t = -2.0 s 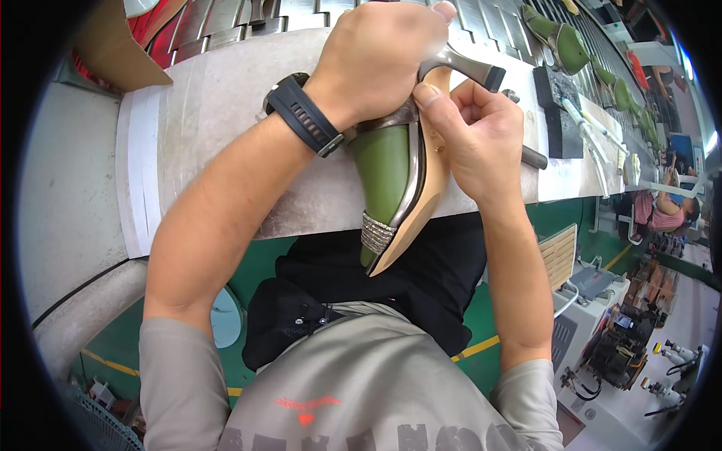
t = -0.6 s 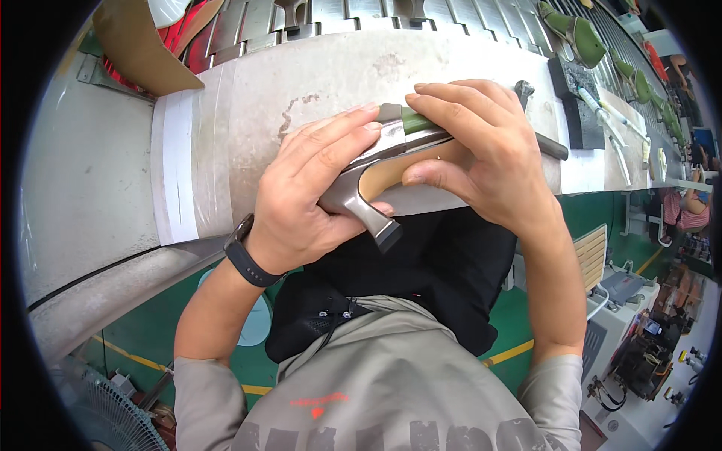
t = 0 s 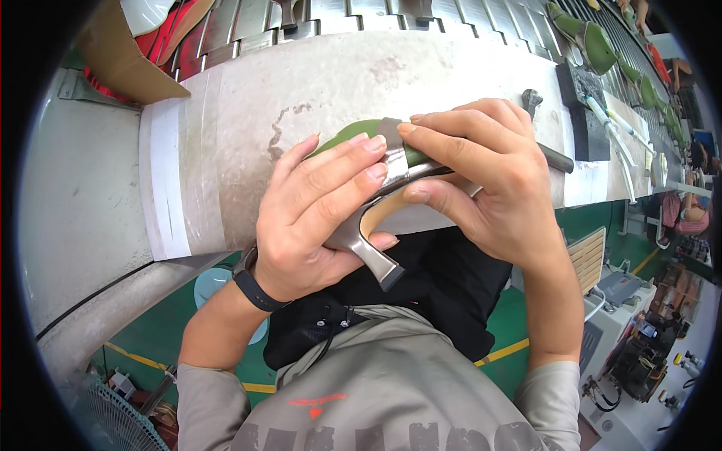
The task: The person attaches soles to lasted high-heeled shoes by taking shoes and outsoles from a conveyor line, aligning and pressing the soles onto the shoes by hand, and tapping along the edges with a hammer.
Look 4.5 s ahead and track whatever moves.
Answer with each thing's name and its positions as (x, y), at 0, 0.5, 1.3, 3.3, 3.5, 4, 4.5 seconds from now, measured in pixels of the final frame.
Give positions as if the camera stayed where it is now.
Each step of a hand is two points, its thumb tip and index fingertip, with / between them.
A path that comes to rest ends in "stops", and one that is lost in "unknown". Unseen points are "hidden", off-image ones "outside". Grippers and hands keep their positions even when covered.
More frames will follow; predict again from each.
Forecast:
green high-heeled shoe on a last: (389, 169) (387, 158) (441, 135) (443, 120) (446, 115) (449, 133) (410, 147)
cobbler's hammer: (548, 156) (548, 156) (548, 156) (567, 86) (573, 95) (554, 188) (528, 242)
left hand: (393, 239)/(381, 165) (407, 236)/(395, 156) (419, 177)/(424, 94) (467, 128)/(463, 87) (468, 113)/(461, 86) (465, 86)/(447, 102) (413, 98)/(418, 91)
right hand: (416, 192)/(416, 129) (412, 183)/(416, 116) (517, 119)/(534, 82) (533, 93)/(526, 67) (537, 97)/(527, 69) (506, 178)/(512, 134) (469, 215)/(498, 176)

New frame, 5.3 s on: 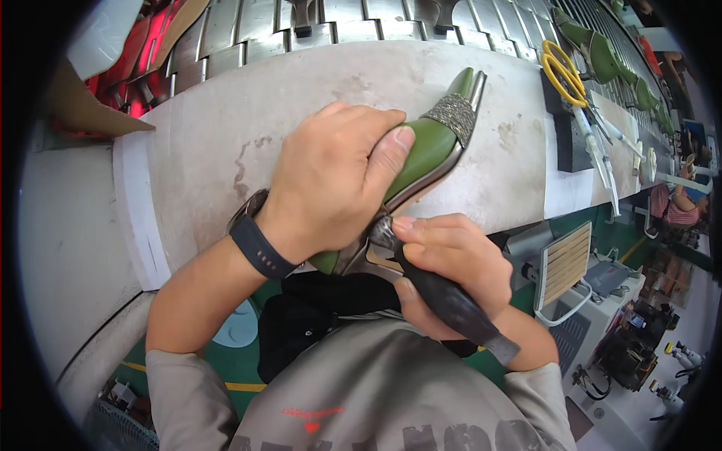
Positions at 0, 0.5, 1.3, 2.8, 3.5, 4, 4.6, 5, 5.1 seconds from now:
green high-heeled shoe on a last: (408, 169) (382, 166) (340, 90) (337, 181) (351, 186) (359, 215) (359, 225) (374, 225) (380, 226)
cobbler's hammer: (442, 293) (557, 200) (558, 185) (480, 332) (483, 342) (496, 215) (480, 158) (491, 182) (492, 171)
left hand: (401, 135)/(399, 117) (436, 180)/(432, 91) (554, 245)/outside (377, 280)/(367, 275) (374, 282)/(374, 275) (378, 298)/(378, 295) (384, 314)/(384, 305) (388, 311)/(387, 303) (392, 314)/(391, 308)
right hand: (400, 270)/(413, 243) (533, 180)/(535, 151) (554, 162)/(548, 133) (435, 343)/(445, 312) (426, 353)/(440, 319) (442, 232)/(437, 200) (413, 171)/(414, 141) (427, 206)/(423, 171) (427, 201)/(419, 170)

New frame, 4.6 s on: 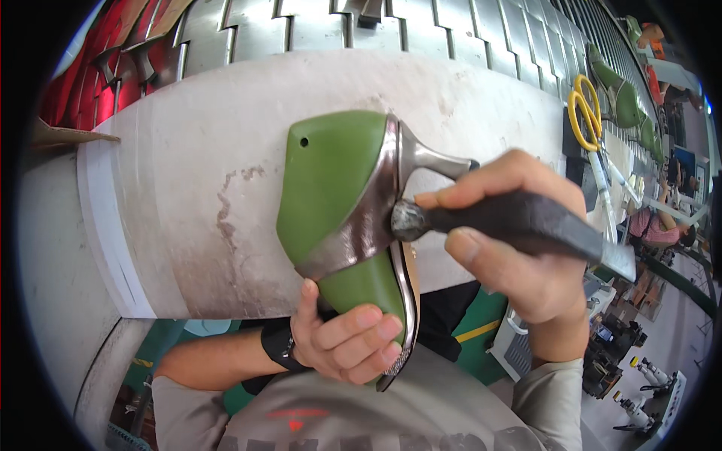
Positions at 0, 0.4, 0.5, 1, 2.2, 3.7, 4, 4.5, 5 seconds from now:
green high-heeled shoe on a last: (352, 231) (365, 231) (370, 233) (344, 203) outside stops
cobbler's hammer: (513, 222) (518, 246) (522, 237) (504, 221) (501, 214) stops
yellow-handled scissors: (591, 130) (591, 130) (591, 130) (591, 130) (561, 108) (487, 328) (453, 276) hidden hidden
left hand: (387, 342)/(391, 340) (391, 339)/(396, 339) (394, 341)/(399, 343) (368, 345)/(330, 322) (320, 277)/(323, 247) (458, 323)/(453, 324) (430, 274)/(420, 284) (336, 226)/(333, 226) (305, 233)/(304, 228)
right hand: (457, 240)/(455, 196) (458, 269)/(457, 229) (460, 265)/(457, 231) (514, 222)/(522, 184) (550, 69)/(557, 52) (486, 311)/(471, 297) (440, 263)/(420, 260) (416, 211)/(409, 210) (373, 252)/(371, 243)

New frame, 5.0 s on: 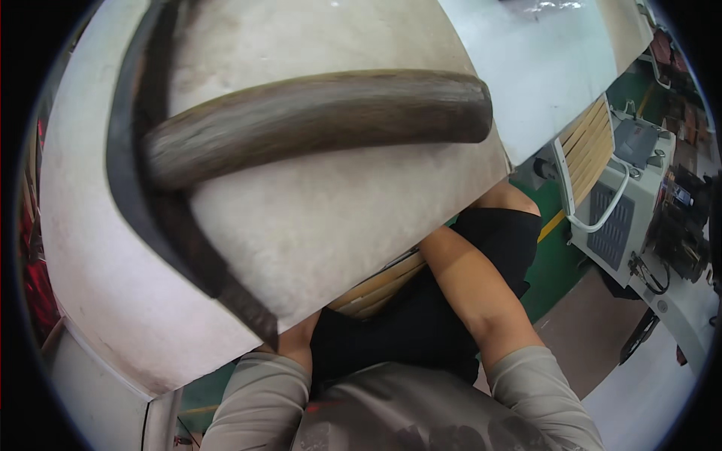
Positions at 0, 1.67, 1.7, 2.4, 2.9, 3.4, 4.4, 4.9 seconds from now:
left hand: (300, 218)/(299, 213) (344, 230)/(347, 229) (355, 248)/(358, 245) unknown
right hand: (374, 201)/(370, 192) (360, 164)/(352, 143) (359, 165)/(348, 142) (355, 294)/(352, 268) (215, 297)/(136, 243) unknown

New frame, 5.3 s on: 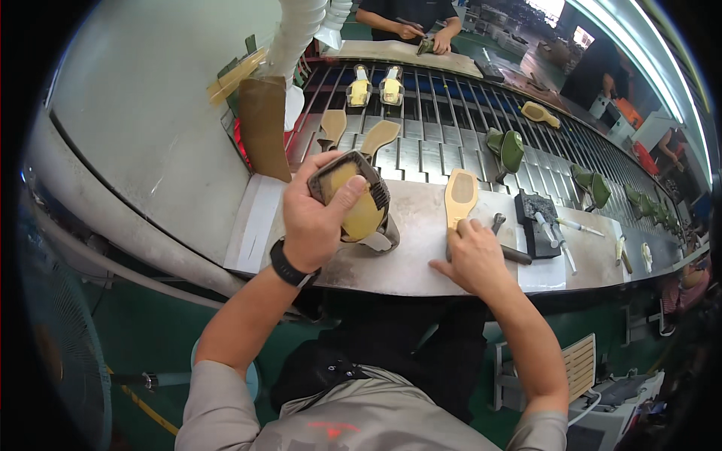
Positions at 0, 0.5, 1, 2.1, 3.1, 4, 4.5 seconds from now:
tan outsole with heel: (460, 203) (452, 216) (460, 247) (393, 269) (412, 263) (442, 229) (362, 276)
green high-heeled shoe on a last: (354, 203) (373, 202) (384, 202) (364, 221) (380, 236) (399, 232) (350, 225)
left hand: (357, 175)/(349, 157) (335, 135)/(379, 136) (362, 136)/(390, 135) (388, 283)/(416, 203) (408, 267)/(431, 199) (413, 188)/(437, 153) (333, 239)/(350, 224)
right hand: (440, 255)/(455, 229) (463, 224)/(460, 248) (472, 285)/(473, 288) (402, 289)/(390, 294) (429, 284)/(408, 284) (463, 222)/(437, 219) (367, 298)/(377, 313)

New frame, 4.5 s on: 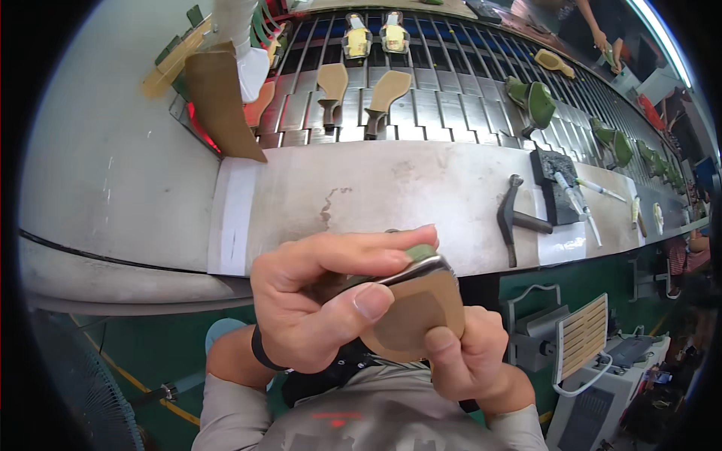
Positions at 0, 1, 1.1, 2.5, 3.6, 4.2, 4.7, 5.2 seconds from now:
tan outsole with heel: (415, 318) (389, 210) (395, 207) (473, 234) (382, 248) (375, 245) (393, 245) (423, 242)
green high-heeled shoe on a last: (400, 268) (343, 217) (350, 220) (448, 257) (359, 239) (353, 240) (367, 239) (392, 239)
left hand: (379, 294)/(393, 254) (379, 96)/(399, 92) (390, 91)/(410, 87) (343, 181)/(388, 202) (362, 138)/(410, 178) (365, 147)/(404, 181) (377, 141)/(395, 150) (422, 131)/(429, 151)
right hand: (417, 329)/(423, 334) (404, 236)/(396, 252) (404, 242)/(393, 255) (537, 232)/(520, 223) (406, 236)/(400, 203) (401, 238)/(391, 199) (418, 171)/(418, 186) (418, 174)/(449, 184)

